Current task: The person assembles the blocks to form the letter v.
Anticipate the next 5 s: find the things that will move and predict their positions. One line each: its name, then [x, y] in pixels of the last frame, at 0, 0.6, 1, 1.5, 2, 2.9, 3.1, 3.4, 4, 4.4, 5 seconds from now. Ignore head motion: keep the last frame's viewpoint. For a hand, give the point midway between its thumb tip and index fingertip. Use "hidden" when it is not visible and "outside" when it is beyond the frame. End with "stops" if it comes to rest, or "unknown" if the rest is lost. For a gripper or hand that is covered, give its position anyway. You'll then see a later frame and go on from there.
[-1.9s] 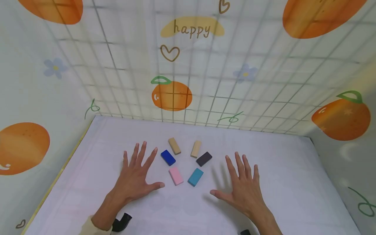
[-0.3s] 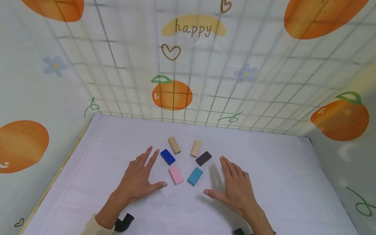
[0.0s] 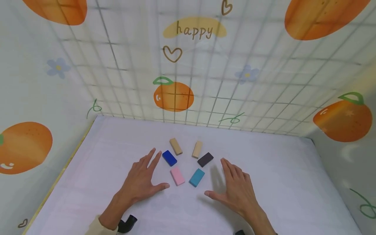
left hand: [177, 166] [181, 168] [182, 168] [184, 169] [186, 169] [187, 169] [187, 169] [189, 170] [190, 173] stops
right hand: [224, 172] [221, 174] [220, 174] [218, 175] [216, 176] [215, 177] [214, 177] [213, 177] stops

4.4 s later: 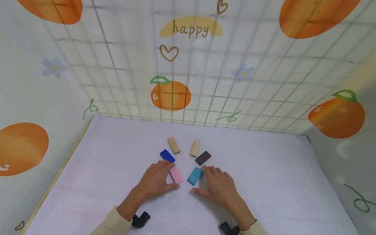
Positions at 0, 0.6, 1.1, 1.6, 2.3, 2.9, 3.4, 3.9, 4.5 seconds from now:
teal block: [194, 176] [194, 176] [194, 176] [195, 176] [194, 176] [196, 178] [201, 187] [204, 196] [204, 204]
right hand: [209, 176] [209, 176] [208, 176] [208, 175] [206, 174] [208, 176] [213, 185] [215, 194] [215, 203]

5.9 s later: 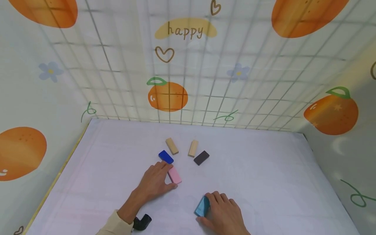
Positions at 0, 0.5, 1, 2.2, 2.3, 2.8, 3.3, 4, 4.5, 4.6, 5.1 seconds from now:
pink block: [175, 175] [175, 175] [175, 175] [180, 198] [181, 200] [182, 203] [183, 204] [185, 205] stops
left hand: [187, 172] [187, 172] [187, 172] [194, 195] [195, 197] [196, 200] [197, 201] stops

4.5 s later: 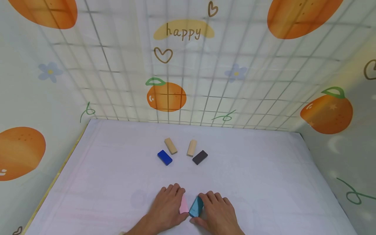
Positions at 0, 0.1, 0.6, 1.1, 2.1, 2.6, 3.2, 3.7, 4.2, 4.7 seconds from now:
left hand: [198, 200] [198, 200] [198, 200] [199, 201] [199, 201] [206, 203] [210, 206] stops
right hand: [207, 206] [207, 206] [207, 205] [207, 205] [207, 206] [211, 206] [218, 205] [224, 205] stops

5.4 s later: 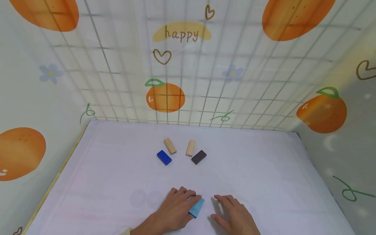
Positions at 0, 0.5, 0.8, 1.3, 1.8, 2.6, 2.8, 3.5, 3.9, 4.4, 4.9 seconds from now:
right hand: [223, 203] [223, 203] [223, 203] [223, 203] [223, 202] [225, 189] [224, 185] [223, 170] [220, 163] [219, 162] [217, 158]

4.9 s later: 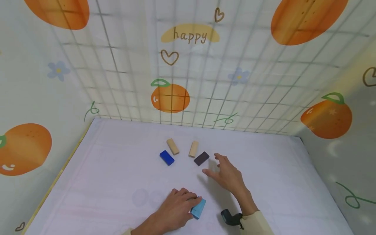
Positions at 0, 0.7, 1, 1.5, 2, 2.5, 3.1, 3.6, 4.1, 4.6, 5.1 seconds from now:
dark brown block: [201, 159] [201, 159] [201, 159] [201, 159] [202, 158] [201, 158] [203, 159] [206, 161] [208, 167] [210, 176] [210, 183]
right hand: [220, 160] [217, 157] [216, 158] [214, 158] [214, 158] [213, 157] [214, 157] [217, 160] [218, 165] [221, 174] [221, 181]

